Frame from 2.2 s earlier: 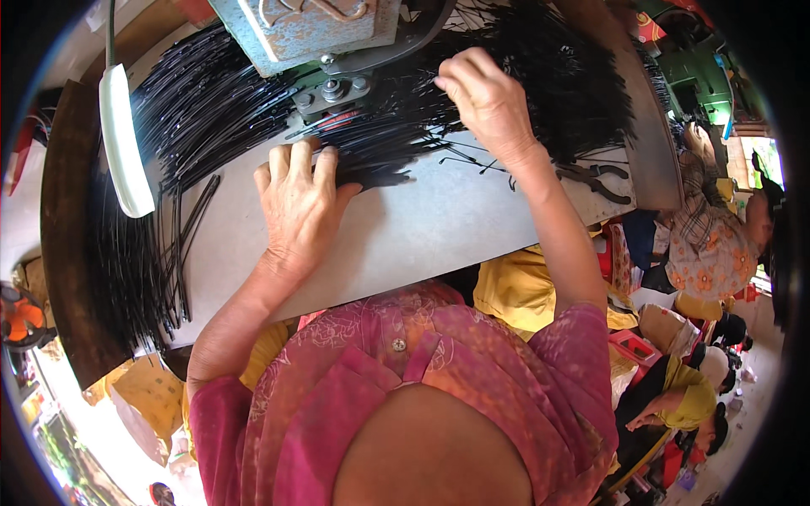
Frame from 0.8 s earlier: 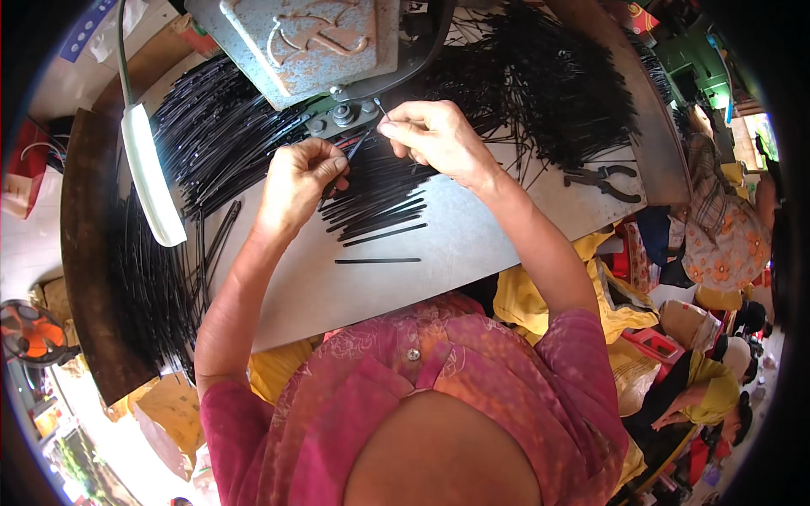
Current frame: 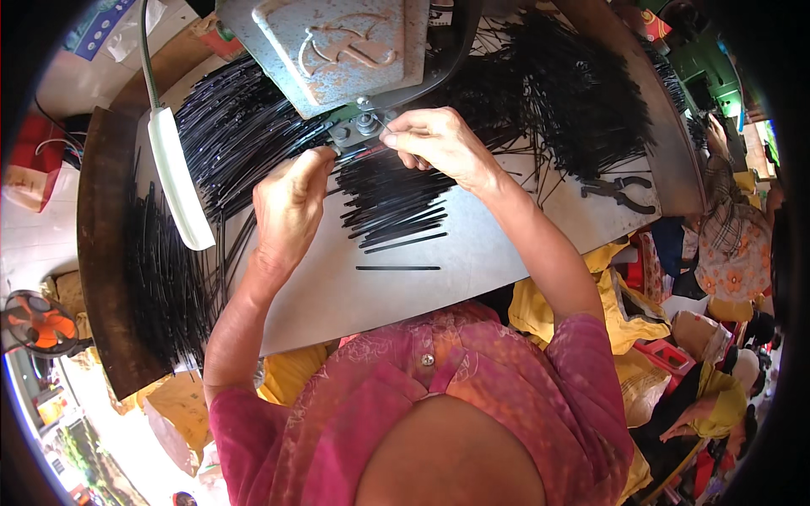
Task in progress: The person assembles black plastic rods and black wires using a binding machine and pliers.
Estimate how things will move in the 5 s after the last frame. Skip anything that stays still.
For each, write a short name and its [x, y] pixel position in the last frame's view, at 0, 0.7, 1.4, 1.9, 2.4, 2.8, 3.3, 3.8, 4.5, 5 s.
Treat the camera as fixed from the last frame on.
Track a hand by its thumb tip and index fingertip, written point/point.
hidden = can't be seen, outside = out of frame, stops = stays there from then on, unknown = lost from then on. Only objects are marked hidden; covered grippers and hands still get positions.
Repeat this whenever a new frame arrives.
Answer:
short black rod: [342, 151] [348, 131] [347, 129] [398, 158] [423, 129] [423, 110] [413, 109] [413, 108] hidden hidden
long black rod (umbrella rib): hidden hidden hidden hidden [304, 136] [339, 129] [340, 133] [328, 142] [337, 196] [364, 160]
left hand: [328, 168]/[329, 159] [339, 153]/[342, 133] [336, 149]/[341, 128] [369, 196]/[371, 180] [291, 158]/[296, 152] [329, 149]/[335, 126] [335, 150]/[340, 128] [333, 162]/[338, 128] [340, 193]/[347, 201] [364, 182]/[350, 163]
right hand: [390, 137]/[388, 142] [390, 131]/[385, 140] [387, 129]/[382, 137] [382, 128]/[386, 147] [433, 114]/[423, 119] [426, 108]/[419, 109] [408, 107]/[403, 104] [404, 109]/[399, 107] [398, 158]/[402, 166] [402, 121]/[394, 130]

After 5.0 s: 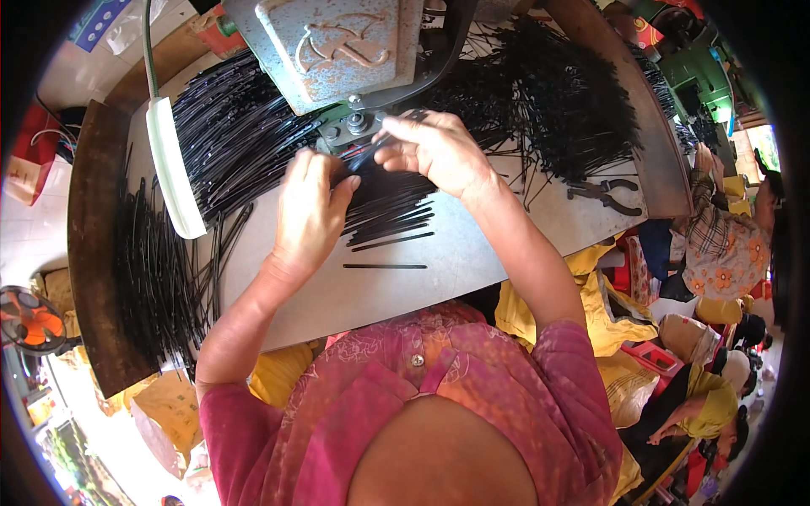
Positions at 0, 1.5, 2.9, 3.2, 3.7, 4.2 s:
long black rod (umbrella rib): [354, 159] [364, 119] [324, 206] [325, 205] [329, 207] hidden
left hand: [354, 182]/[340, 162] [315, 124]/[331, 127] [347, 165]/[345, 161] [347, 163]/[344, 161] [347, 167]/[347, 165] [361, 166]/[361, 167]
right hand: [393, 122]/[384, 131] [431, 100]/[421, 116] [374, 122]/[371, 132] [373, 125]/[374, 136] [373, 123]/[372, 133] [387, 133]/[388, 145]

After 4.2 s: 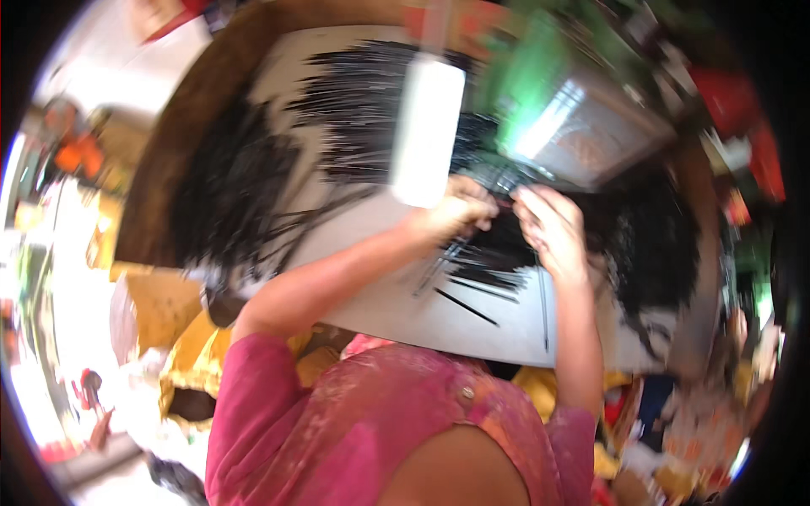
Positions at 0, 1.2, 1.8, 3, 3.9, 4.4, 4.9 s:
long thin black wire: [542, 272] [495, 250] [489, 249] [472, 239] hidden hidden hidden
left hand: [494, 208]/[491, 208] [495, 190]/[485, 193] [497, 187]/[489, 192] [494, 184]/[484, 190] [459, 229]/[457, 221] [474, 201]/[476, 197] [463, 197]/[473, 180]
right hand: [526, 194]/[521, 204] [512, 180]/[505, 189] [513, 178]/[506, 189] [516, 186]/[506, 195] [565, 234]/[566, 233] [595, 249]/[594, 238] [542, 228]/[536, 230]

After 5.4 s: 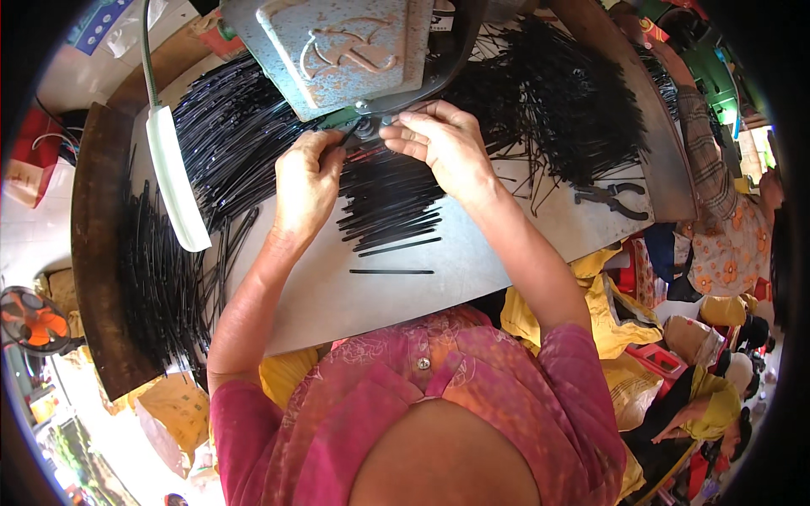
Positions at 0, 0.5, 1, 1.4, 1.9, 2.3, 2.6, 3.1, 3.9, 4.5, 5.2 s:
short black rod: [346, 137] [344, 134] [345, 133] [357, 133] [415, 188] [415, 178] [403, 161] [401, 160] [399, 161] hidden hidden
short thin black wire: [395, 120] [413, 113] [413, 112] [418, 115] [416, 142] hidden hidden hidden hidden hidden hidden
long black rod (umbrella rib): hidden hidden hidden hidden hidden [305, 137] [336, 133] [340, 131] [336, 135] [348, 217] [358, 118]
left hand: [339, 149]/[338, 136] [338, 150]/[338, 138] [341, 142]/[340, 130] [355, 145]/[348, 138] [411, 189]/[407, 199] [308, 148]/[310, 138] [334, 151]/[332, 131] [343, 147]/[341, 127] [327, 151]/[327, 132] [352, 207]/[350, 229] [331, 118]/[346, 131]
right hand: [410, 112]/[402, 116] [404, 113]/[399, 112] [401, 114]/[397, 108] [402, 115]/[397, 112] [420, 161]/[417, 163] [399, 144]/[404, 163] [382, 129]/[390, 150] [380, 128]/[383, 148] [377, 132]/[382, 150] [380, 148]/[371, 159] [423, 96]/[410, 98]

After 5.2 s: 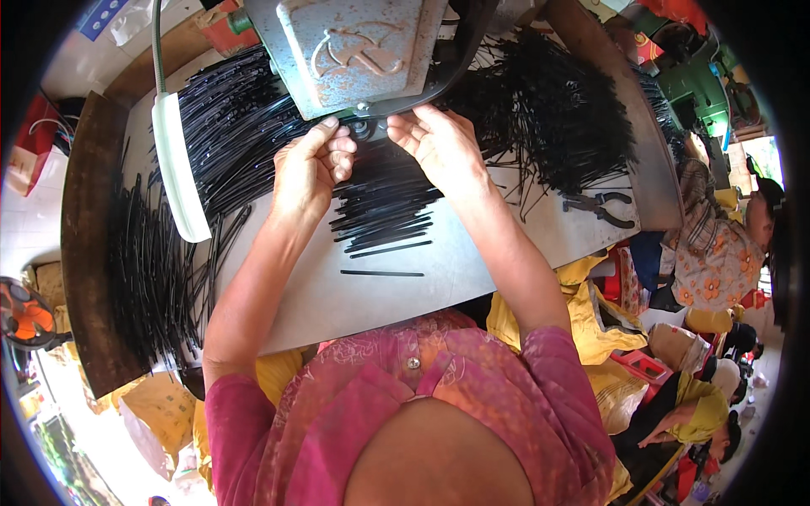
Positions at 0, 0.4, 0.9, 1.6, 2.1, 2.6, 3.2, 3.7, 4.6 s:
long black rod (umbrella rib): [354, 120] [349, 119] [350, 123] [350, 121] [349, 118] [346, 121] [379, 120] [324, 195] [319, 216]
left hand: [328, 119]/[342, 132] [327, 121]/[340, 131] [332, 127]/[345, 137] [332, 124]/[343, 131] [328, 120]/[342, 129] [330, 122]/[344, 132] [317, 120]/[331, 129] [317, 148]/[321, 139] [339, 165]/[339, 168]
right hand: [419, 101]/[406, 102] [423, 108]/[408, 109] [425, 112]/[412, 116] [424, 108]/[411, 114] [426, 108]/[415, 113] [421, 108]/[409, 112] [454, 117]/[447, 117] [562, 164]/[561, 156] [367, 145]/[368, 145]

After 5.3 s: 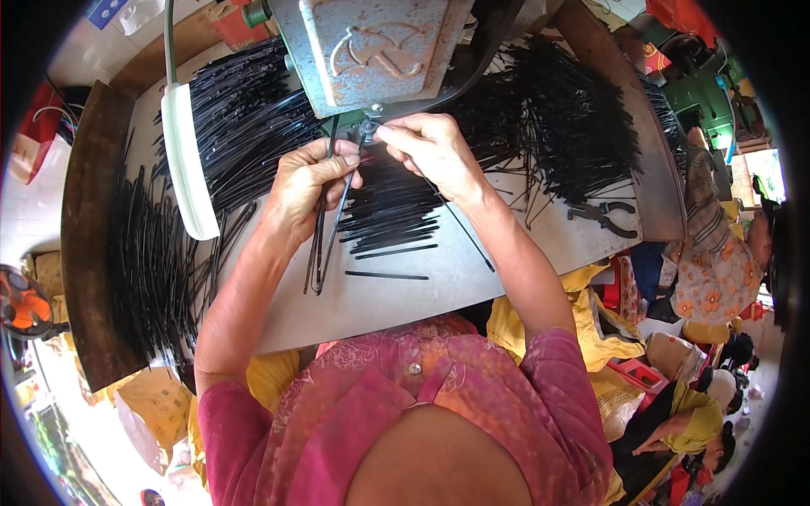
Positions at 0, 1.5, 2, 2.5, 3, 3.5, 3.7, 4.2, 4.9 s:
long black rod (umbrella rib): [323, 209] [338, 203] [342, 204] [300, 215] hidden hidden hidden hidden hidden
long thin black wire: [447, 205] [387, 218] [379, 218] [315, 236] hidden hidden hidden hidden hidden
short black rod: [386, 276] [386, 276] [386, 276] [386, 276] [386, 276] [399, 236] stops
short black rod: hidden hidden hidden hidden hidden hidden [355, 184] [352, 138] [349, 133]
short thin black wire: hidden hidden hidden hidden hidden hidden [480, 163] [441, 147] [383, 128]
left hand: [355, 154]/[357, 151] [358, 153]/[358, 159] [360, 147]/[361, 152] [329, 148]/[326, 150] [324, 275]/[324, 254] [372, 237]/[380, 230] [358, 196]/[358, 197] [340, 150]/[341, 136] [337, 151]/[338, 139]
right hand: [384, 133]/[382, 143] [372, 131]/[366, 143] [374, 127]/[372, 147] [503, 146]/[498, 150] [498, 167]/[497, 157] [501, 144]/[505, 141] [493, 134]/[496, 135] [459, 152]/[464, 150] [391, 140]/[389, 144]

